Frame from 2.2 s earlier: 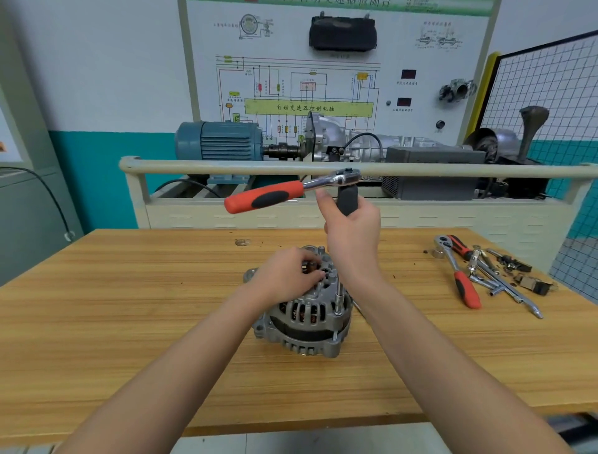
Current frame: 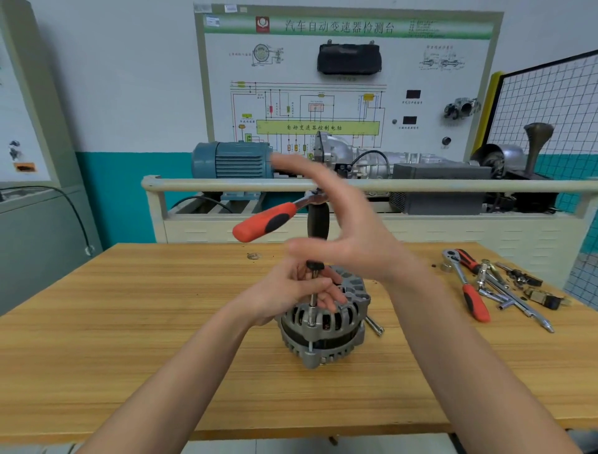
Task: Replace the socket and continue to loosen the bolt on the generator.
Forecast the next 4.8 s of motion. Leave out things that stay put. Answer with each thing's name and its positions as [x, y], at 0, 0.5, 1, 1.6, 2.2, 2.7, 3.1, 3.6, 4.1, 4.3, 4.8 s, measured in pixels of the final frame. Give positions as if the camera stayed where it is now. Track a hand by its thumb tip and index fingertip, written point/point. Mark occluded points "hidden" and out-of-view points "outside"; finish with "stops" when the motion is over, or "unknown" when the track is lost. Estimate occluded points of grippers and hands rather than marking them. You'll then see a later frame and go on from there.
ratchet wrench with red and black handle: [280, 214] [304, 233] [374, 217] [341, 191] [359, 206] [352, 194] [361, 205] [343, 194] [348, 215] [355, 205] [354, 196]
black-handled socket driver: [316, 257] [317, 257] [319, 258] [310, 257] [309, 260] [314, 258] [311, 259] stops
right hand: [278, 243]/[269, 173] [243, 240]/[284, 232] [392, 198]/[359, 224] [359, 165]/[367, 179] [370, 183]/[379, 222] [379, 171]/[391, 194] [369, 178]/[371, 210] [371, 166]/[386, 193] [343, 187]/[333, 211] [361, 182]/[370, 219] [384, 172]/[395, 198]

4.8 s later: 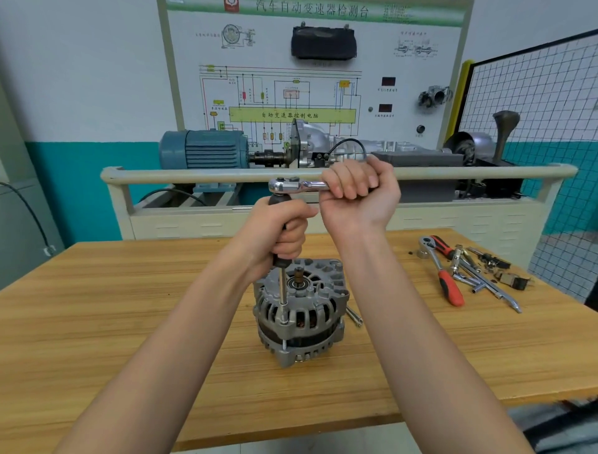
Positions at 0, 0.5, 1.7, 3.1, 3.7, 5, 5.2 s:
ratchet wrench with red and black handle: [329, 185] [333, 196] [327, 186] [332, 207] [336, 194] [329, 188] [330, 185]
left hand: [319, 215]/[285, 226] [306, 212]/[284, 223] [322, 217]/[288, 231] [310, 214]/[292, 223] [309, 213]/[282, 220] [317, 219]/[293, 230] [326, 218]/[290, 231]
right hand: [360, 159]/[372, 187] [351, 163]/[361, 210] [354, 157]/[369, 184] [334, 179]/[328, 217] [355, 158]/[360, 201] [365, 156]/[375, 194] [363, 160]/[375, 189]

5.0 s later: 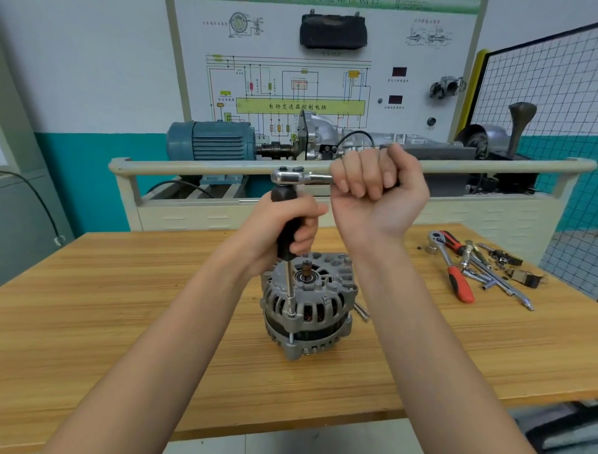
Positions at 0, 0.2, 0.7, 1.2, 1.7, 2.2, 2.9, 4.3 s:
left hand: [327, 211]/[303, 222] [336, 210]/[300, 222] [319, 207]/[298, 211] [319, 203]/[293, 216] [324, 211]/[299, 218] [310, 199]/[289, 206] [321, 203]/[293, 215] [327, 207]/[300, 219]
right hand: [379, 146]/[389, 185] [376, 151]/[388, 181] [348, 154]/[357, 205] [376, 143]/[384, 179] [377, 144]/[388, 183] [351, 152]/[360, 190] [377, 148]/[388, 181] [376, 136]/[388, 177]

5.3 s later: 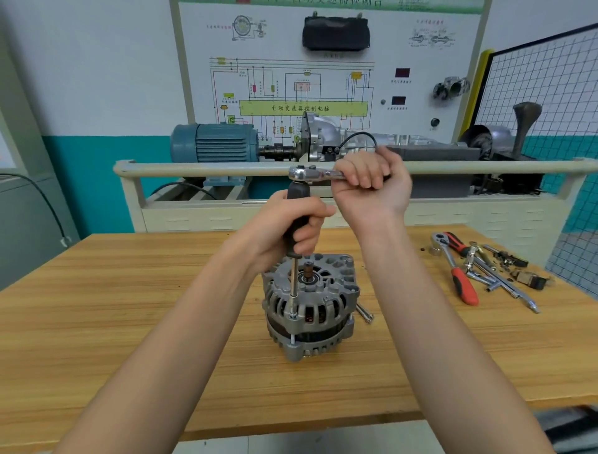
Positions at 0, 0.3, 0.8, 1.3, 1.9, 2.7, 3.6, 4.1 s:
left hand: [336, 214]/[308, 224] [322, 207]/[298, 213] [323, 211]/[299, 212] [315, 203]/[296, 207] [331, 212]/[299, 223] [332, 209]/[303, 223] [334, 209]/[304, 221] [319, 202]/[300, 211]
right hand: [375, 148]/[389, 177] [382, 148]/[392, 179] [380, 136]/[389, 175] [371, 140]/[371, 180] [371, 145]/[384, 173] [372, 144]/[386, 172] [380, 147]/[393, 176] [365, 148]/[372, 186]

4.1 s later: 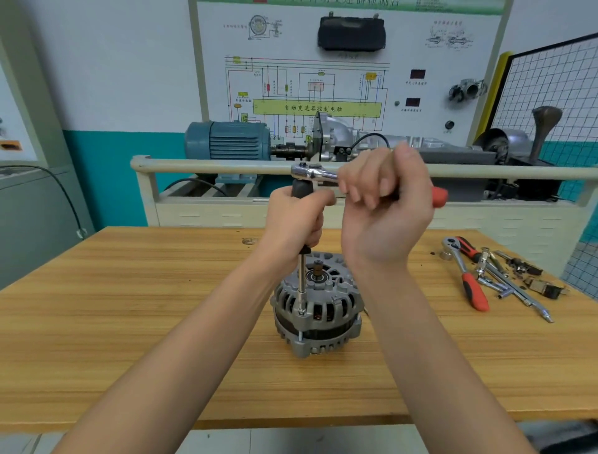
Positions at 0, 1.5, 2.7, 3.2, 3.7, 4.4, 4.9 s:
ratchet wrench with red and black handle: [363, 183] [355, 196] [357, 175] [355, 194] [359, 175] [348, 172] [356, 198]
left hand: [332, 202]/[313, 210] [330, 200]/[322, 205] [348, 215]/[314, 225] [331, 209]/[315, 213] [340, 203]/[311, 218] [344, 212]/[312, 225] [336, 200]/[321, 209]
right hand: [382, 149]/[387, 187] [352, 163]/[352, 183] [395, 149]/[407, 180] [357, 162]/[363, 190] [395, 150]/[405, 179] [382, 144]/[397, 170] [357, 169]/[353, 209]

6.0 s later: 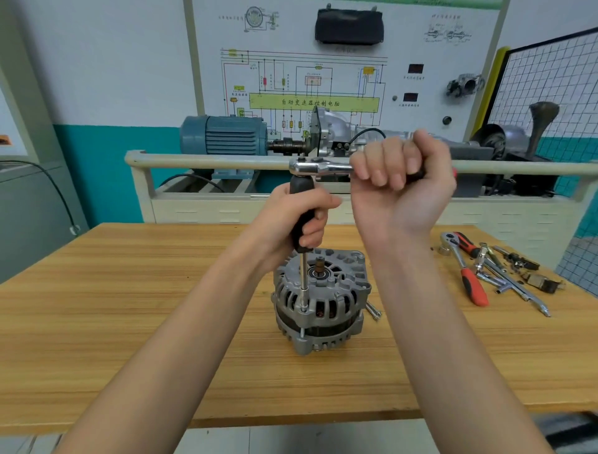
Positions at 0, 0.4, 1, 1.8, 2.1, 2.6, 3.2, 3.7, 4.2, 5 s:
ratchet wrench with red and black handle: [366, 171] [370, 173] [357, 168] [353, 166] [371, 173] [362, 166] [354, 188] [370, 169] [378, 173] [383, 184]
left hand: [342, 205]/[316, 216] [337, 201]/[313, 208] [354, 215]/[318, 225] [351, 204]/[315, 217] [337, 201]/[308, 208] [340, 201]/[315, 213] [321, 196]/[320, 205] [343, 204]/[323, 212] [342, 198]/[326, 202] [336, 199]/[322, 204]
right hand: [401, 132]/[410, 173] [401, 136]/[403, 178] [396, 136]/[408, 167] [395, 136]/[408, 168] [398, 136]/[402, 174] [398, 129]/[409, 169] [346, 152]/[348, 181] [407, 143]/[419, 175] [397, 134]/[403, 183] [387, 148]/[392, 197]

